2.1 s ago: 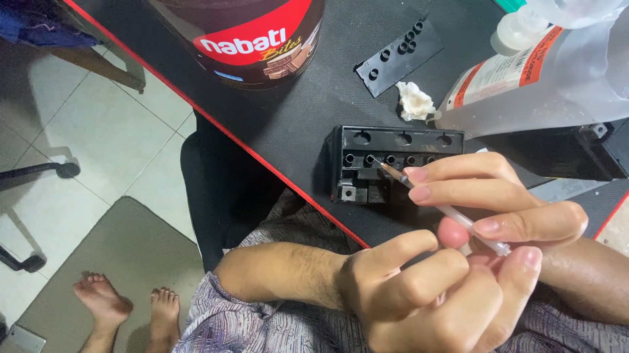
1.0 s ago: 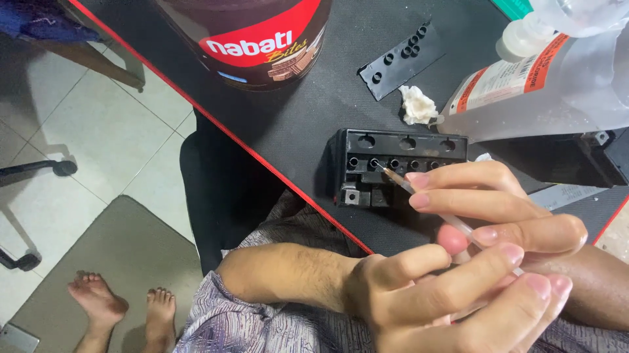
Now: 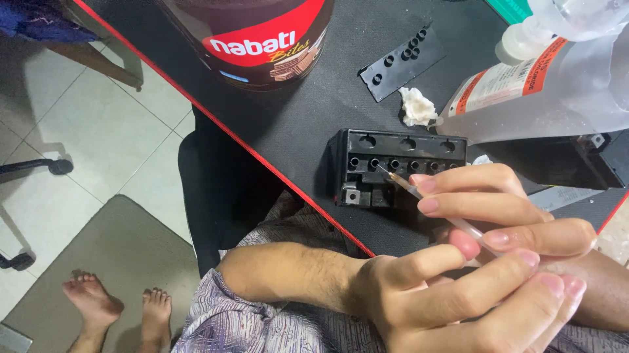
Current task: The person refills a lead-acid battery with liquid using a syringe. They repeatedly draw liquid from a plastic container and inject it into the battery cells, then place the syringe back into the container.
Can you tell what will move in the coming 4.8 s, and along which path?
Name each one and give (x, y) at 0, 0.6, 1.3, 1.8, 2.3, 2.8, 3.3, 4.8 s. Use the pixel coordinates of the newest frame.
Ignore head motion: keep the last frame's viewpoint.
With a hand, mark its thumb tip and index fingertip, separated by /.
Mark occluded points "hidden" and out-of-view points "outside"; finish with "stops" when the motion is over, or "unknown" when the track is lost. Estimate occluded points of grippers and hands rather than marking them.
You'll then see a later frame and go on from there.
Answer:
clear plastic syringe with needle: (459, 224) (453, 217) (447, 229) (445, 226) (447, 229) (443, 225) (443, 225) (487, 244)
left hand: (542, 306)/(550, 288) (546, 294)/(552, 278) (563, 303)/(569, 296) (545, 304)/(555, 293) (558, 305)/(571, 294) (540, 318)/(564, 308) (529, 316)/(563, 307) (575, 351)/(557, 318)
right hand: (477, 247)/(491, 236) (472, 242)/(490, 232) (471, 252)/(487, 245) (469, 251)/(477, 241) (469, 254)/(480, 246) (455, 253)/(467, 240) (456, 255)/(464, 241) (505, 266)/(505, 251)

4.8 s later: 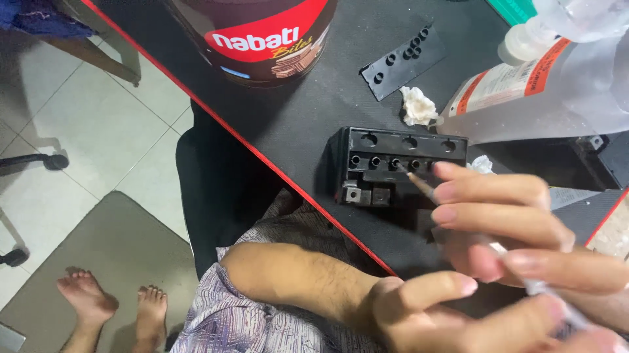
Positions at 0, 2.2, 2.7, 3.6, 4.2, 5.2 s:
clear plastic syringe with needle: (488, 244) (484, 170) (589, 195) outside hidden hidden
left hand: (574, 350)/(557, 318) (382, 212)/(342, 118) (381, 215)/(351, 124) outside outside outside
right hand: (507, 266)/(508, 250) (581, 182)/(576, 216) outside/(609, 192) outside outside outside

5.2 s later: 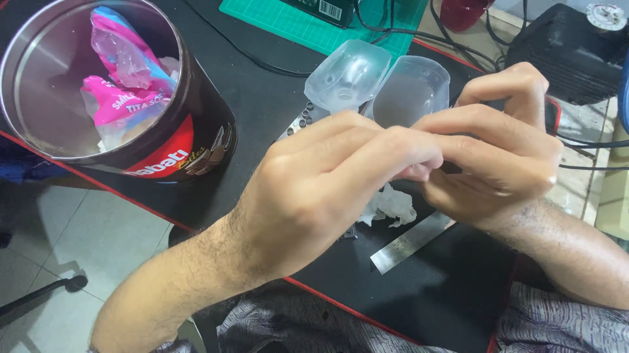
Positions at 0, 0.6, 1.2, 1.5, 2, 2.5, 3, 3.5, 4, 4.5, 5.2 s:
clear plastic syringe with needle: hidden (415, 166) (420, 155) (427, 161) (431, 161) (444, 159) (435, 168) (423, 171) (419, 175) (410, 176) (407, 181)
left hand: (406, 146)/(427, 162) (399, 147)/(417, 153) (395, 136)/(418, 141) (403, 141)/(427, 150) (407, 130)/(420, 150) (389, 130)/(401, 159) (406, 139)/(410, 156) (414, 155)/(418, 169) (404, 166)/(419, 172) (395, 163)/(412, 168) (401, 175)/(415, 170)
right hand: (407, 140)/(418, 151) (424, 129)/(398, 141) (430, 146)/(424, 123) (404, 147)/(417, 126) (419, 135)/(465, 116) (413, 145)/(426, 136) (403, 149)/(419, 135) (408, 149)/(416, 148) (402, 156)/(486, 152) (403, 160)/(467, 161) (408, 163)/(472, 163)

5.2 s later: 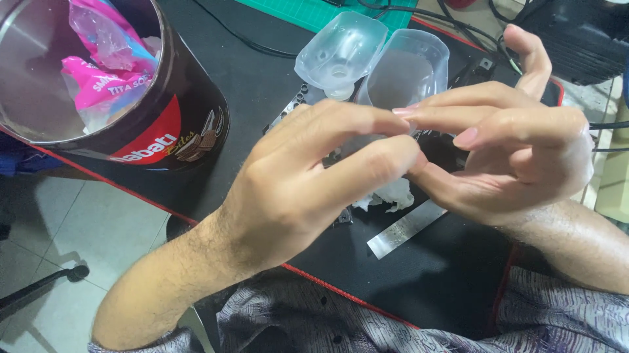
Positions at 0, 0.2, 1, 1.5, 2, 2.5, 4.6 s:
clear plastic syringe with needle: (400, 163) (399, 165) (396, 169) (398, 168) (469, 88) (467, 88) (443, 153)
left hand: (393, 157)/(407, 151) (383, 143)/(405, 156) (384, 137)/(403, 153) (397, 157)/(408, 157) (414, 97)/(453, 52) (451, 92)/(473, 50) (300, 239)/(257, 180)
right hand: (402, 146)/(468, 144) (400, 148)/(465, 152) (395, 145)/(460, 149) (395, 149)/(459, 149) (483, 93)/(522, 63) (521, 75)/(504, 67) (479, 149)/(505, 147)

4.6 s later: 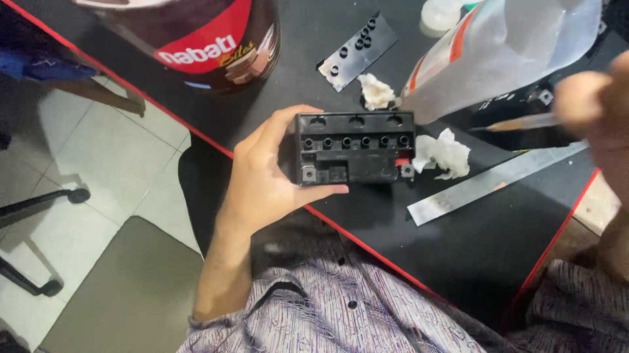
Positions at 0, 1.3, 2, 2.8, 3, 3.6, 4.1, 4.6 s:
clear plastic syringe with needle: (536, 121) (333, 109) (330, 106) (401, 100) (391, 104) (449, 101) (431, 107) (499, 100)

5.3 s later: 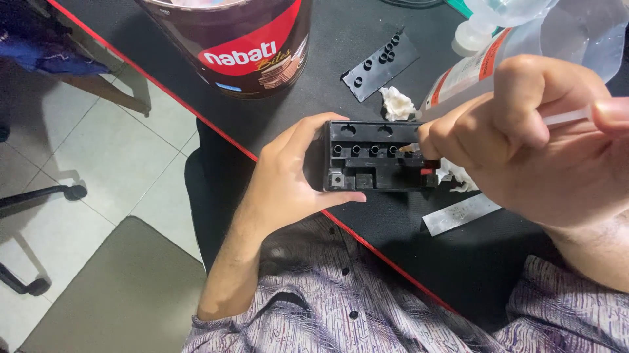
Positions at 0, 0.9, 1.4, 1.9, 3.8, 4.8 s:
clear plastic syringe with needle: (550, 120) (589, 121) (586, 123) (605, 127) outside hidden
left hand: (369, 200)/(342, 122) (369, 199)/(343, 121) (369, 199)/(344, 121) (368, 199)/(344, 121) (381, 175)/(350, 83) outside/(622, 88)
right hand: (592, 108)/(537, 137) outside/(566, 135) (618, 114)/(562, 142) outside/(581, 144) outside (577, 85)/(604, 67)

